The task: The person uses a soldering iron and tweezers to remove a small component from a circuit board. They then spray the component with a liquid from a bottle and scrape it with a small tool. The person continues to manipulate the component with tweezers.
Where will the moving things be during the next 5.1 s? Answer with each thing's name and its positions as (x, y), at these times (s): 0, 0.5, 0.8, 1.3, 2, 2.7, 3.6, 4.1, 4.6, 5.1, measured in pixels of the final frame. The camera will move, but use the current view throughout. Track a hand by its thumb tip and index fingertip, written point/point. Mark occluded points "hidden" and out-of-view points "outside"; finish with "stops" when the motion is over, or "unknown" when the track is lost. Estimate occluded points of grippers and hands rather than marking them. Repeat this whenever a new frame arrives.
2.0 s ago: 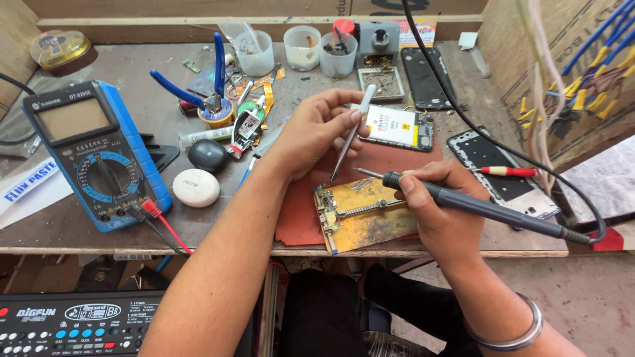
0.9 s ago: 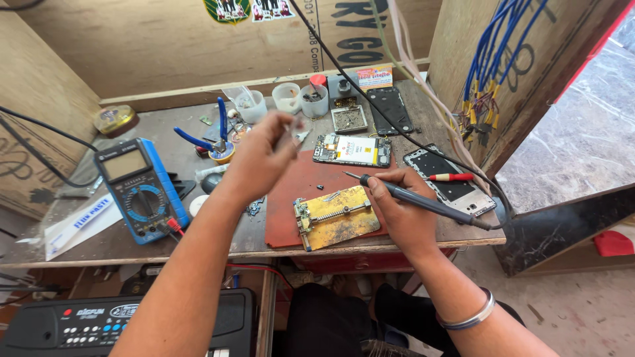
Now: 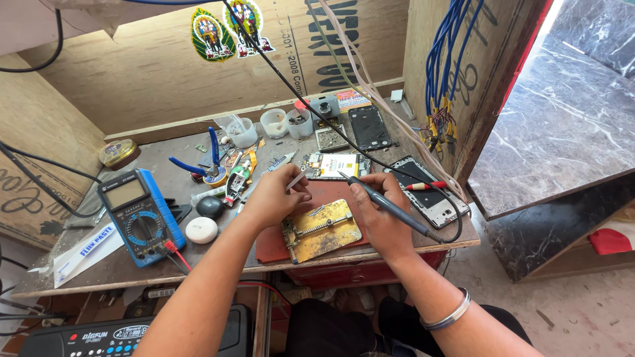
grey soldering iron: (387, 205) (356, 194) (339, 189) (338, 190) (329, 192) (297, 210) (295, 192) (285, 196) (282, 195) (297, 186)
metal tweezers: (296, 181) (288, 173) (280, 175) (241, 202) (225, 186) (208, 188) (226, 198) (227, 196) (225, 197) (232, 198)
tiny dark electronic component: (298, 180) (298, 180) (298, 180) (298, 180) (298, 180) (298, 180) (298, 180) (303, 214) (282, 207) (254, 190)
gold circuit board holder: (322, 230) (322, 230) (303, 218) (292, 216) (283, 205) (264, 193) (257, 185) stops
left hand: (308, 197)/(304, 185) (311, 190)/(295, 181) (300, 188)/(287, 182) (271, 245)/(239, 196) (255, 228)/(225, 194) (238, 199)/(212, 191) (221, 199)/(224, 195) (224, 197)/(226, 193) (223, 197)/(225, 193) (229, 197)/(232, 195)
right hand: (354, 187)/(362, 182) (319, 187)/(323, 167) (305, 186)/(308, 164) (302, 186)/(307, 167) (294, 188)/(300, 169) (272, 204)/(267, 190) (271, 185)/(272, 172) (263, 189)/(261, 177) (261, 189)/(259, 177) (276, 177)/(274, 165)

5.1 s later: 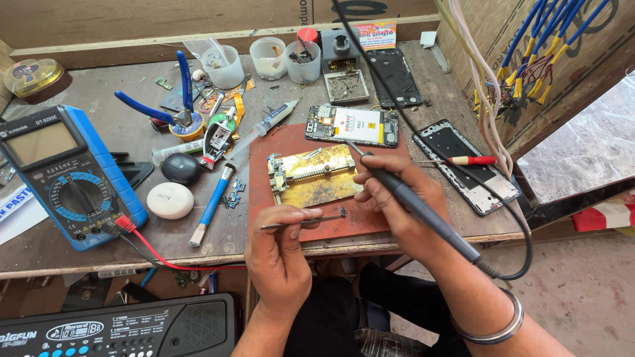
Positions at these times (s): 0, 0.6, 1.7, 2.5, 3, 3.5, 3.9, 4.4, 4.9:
grey soldering iron: (417, 206) (385, 230) (419, 213) (454, 230) (450, 233) (449, 236) (447, 236) stops
metal tweezers: (300, 222) (286, 226) (295, 231) (294, 236) (291, 237) stops
tiny dark electronic component: (342, 211) (339, 217) (335, 222) stops
left hand: (295, 220)/(300, 215) (281, 227)/(282, 219) (294, 226)/(298, 222) (293, 231)/(296, 228) (291, 234)/(294, 230) stops
right hand: (373, 184)/(367, 162) (341, 229)/(342, 197) (368, 197)/(361, 163) (383, 232)/(378, 218) (381, 238)/(372, 221) (380, 240)/(372, 225) (378, 238)/(369, 222) stops

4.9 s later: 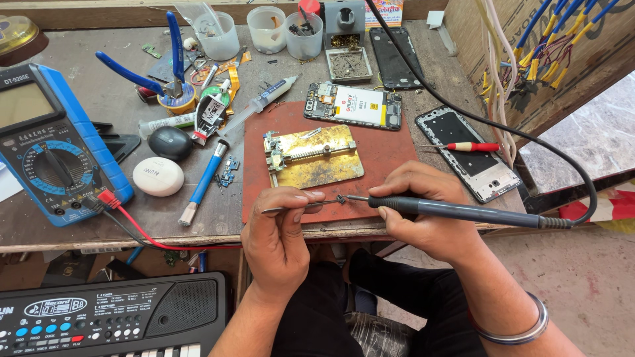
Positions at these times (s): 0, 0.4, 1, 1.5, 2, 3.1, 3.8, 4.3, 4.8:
grey soldering iron: (456, 210) (457, 210) (453, 211) (454, 214) (475, 214) (515, 220) (507, 218) (474, 215) (440, 225)
metal tweezers: (300, 207) (300, 207) (297, 208) (295, 210) (278, 209) (342, 214) (336, 216) (275, 191) (264, 202)
tiny dark electronic component: (341, 199) (342, 199) (339, 201) (337, 202) (330, 211) (330, 211) (330, 211) (330, 211) (322, 207)
right hand: (385, 211)/(378, 192) (385, 210)/(379, 194) (382, 210)/(376, 192) (383, 210)/(377, 194) (404, 205)/(399, 189) (446, 210)/(445, 193) (431, 209)/(426, 191) (395, 206)/(395, 184) (365, 207)/(370, 196)

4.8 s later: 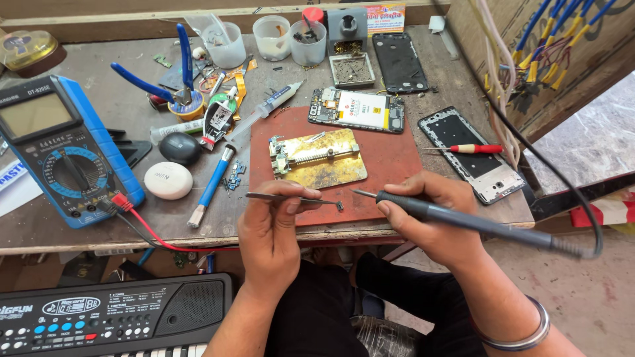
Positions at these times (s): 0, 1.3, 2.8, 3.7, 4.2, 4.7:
grey soldering iron: (461, 220) (443, 222) (448, 220) stops
metal tweezers: (290, 199) (296, 201) (294, 203) (294, 204) (291, 206) (262, 215)
left hand: (294, 198)/(300, 189) (304, 196)/(307, 194) (302, 198)/(306, 196) (301, 198)/(305, 197) (298, 202)/(301, 199) (262, 215)/(269, 204)
right hand: (386, 204)/(391, 193) (368, 206)/(378, 202) (369, 205)/(379, 202) (370, 207)/(378, 205) (374, 207)/(381, 204) (379, 211)/(383, 186)

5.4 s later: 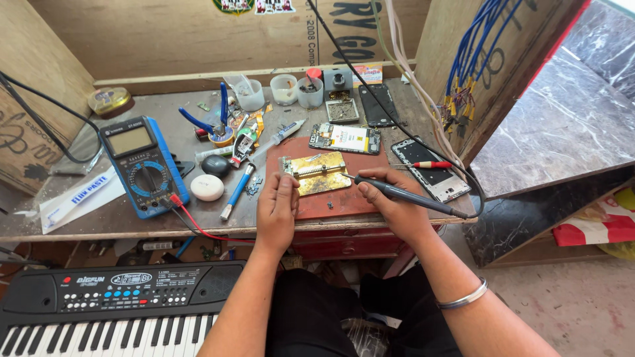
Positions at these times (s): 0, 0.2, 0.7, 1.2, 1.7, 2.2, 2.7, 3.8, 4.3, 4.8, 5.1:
grey soldering iron: (404, 195) (408, 194) (416, 190) (408, 172) (360, 63) (346, 74) stops
metal tweezers: (289, 175) (299, 175) (319, 152) (310, 145) (289, 132) (298, 138) (359, 159) (391, 118) stops
white spray bottle: hidden hidden hidden hidden hidden hidden hidden outside outside outside (413, 134)
left hand: (289, 179)/(297, 188) (314, 180)/(313, 181) (332, 170)/(323, 150) (332, 162)/(320, 148) (295, 142)/(308, 145) (299, 146)/(313, 146) (364, 176)/(368, 169) (347, 160)/(343, 146) (352, 140)/(348, 123) (350, 152)/(346, 136) (364, 160)/(359, 146)
right hand: (362, 188)/(362, 175) (365, 180)/(364, 167) (372, 157)/(370, 149) (372, 137)/(372, 127) (338, 48)/(340, 36) (331, 74)/(343, 54) (361, 221)/(357, 216) (407, 130)/(408, 117) outside outside (429, 87)/(393, 68)

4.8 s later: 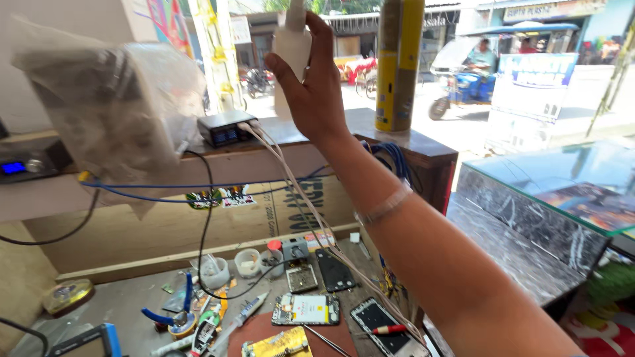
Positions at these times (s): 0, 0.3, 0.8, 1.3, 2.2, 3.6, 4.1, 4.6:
white spray bottle: (291, 61) (354, 346) outside outside outside outside outside outside
left hand: (303, 356)/(298, 337) (320, 356)/(314, 339) outside/(304, 355) outside outside outside outside outside
right hand: (261, 54)/(299, 4) (348, 330)/(324, 293) outside outside outside outside outside outside

